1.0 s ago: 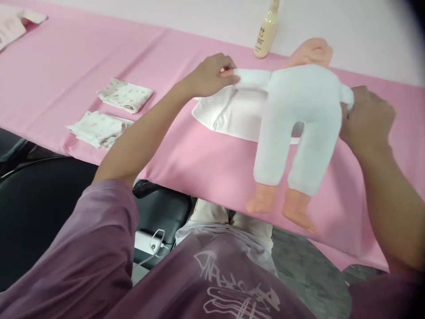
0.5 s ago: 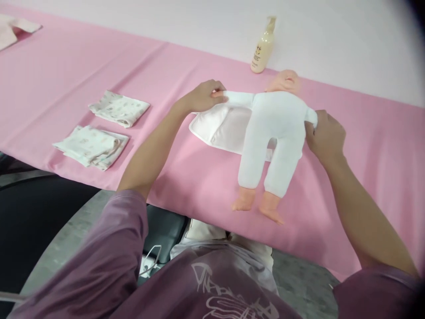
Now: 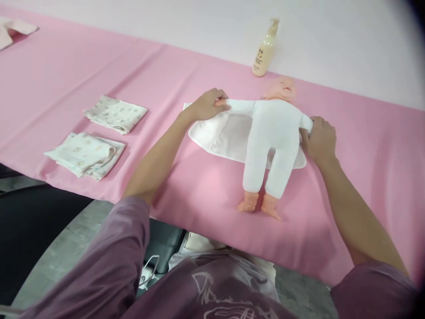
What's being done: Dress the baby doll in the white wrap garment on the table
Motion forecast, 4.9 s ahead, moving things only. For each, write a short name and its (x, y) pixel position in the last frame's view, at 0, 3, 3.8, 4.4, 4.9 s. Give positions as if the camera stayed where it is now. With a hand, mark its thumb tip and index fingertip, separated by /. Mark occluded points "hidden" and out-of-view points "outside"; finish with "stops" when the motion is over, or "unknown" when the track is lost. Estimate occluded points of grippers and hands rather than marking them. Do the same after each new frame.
left hand: (231, 108)/(226, 105) (217, 97)/(212, 99) unknown
right hand: (302, 128)/(308, 122) (219, 113)/(226, 109) (222, 115)/(224, 106) (289, 104)/(287, 98) (289, 126)/(291, 118)

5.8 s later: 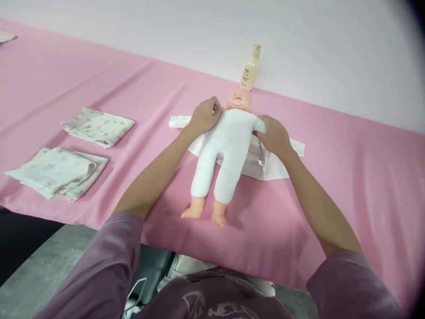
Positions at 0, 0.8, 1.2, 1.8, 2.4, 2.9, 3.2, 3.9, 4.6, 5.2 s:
baby doll with white cloth body: (230, 136) (229, 138) (228, 137) (219, 135) (220, 133) (219, 133) (220, 133) (219, 134) (223, 135) (224, 134)
left hand: (220, 110)/(220, 110) (235, 111)/(231, 104) (262, 139)/(271, 127) (262, 140)/(264, 128) (262, 130)/(270, 124) (256, 134)/(260, 130) (257, 134)/(268, 127) (260, 139)/(272, 126) (263, 132)/(270, 125) (264, 121)/(265, 125)
right hand: (253, 132)/(256, 119) (264, 143)/(273, 126) (276, 131)/(279, 125) (257, 143)/(267, 143) (274, 133)/(273, 141) (278, 136)/(283, 140) (280, 132)/(285, 137) (275, 137)/(278, 138) (267, 135)/(270, 137) (263, 141)/(266, 144)

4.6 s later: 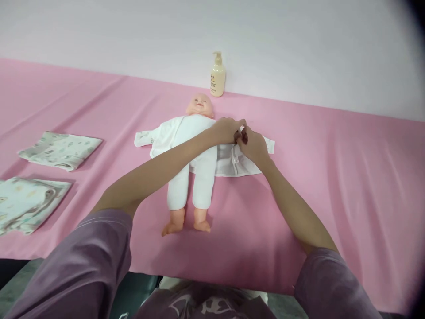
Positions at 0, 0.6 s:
left hand: (234, 134)/(241, 126) (232, 124)/(236, 127)

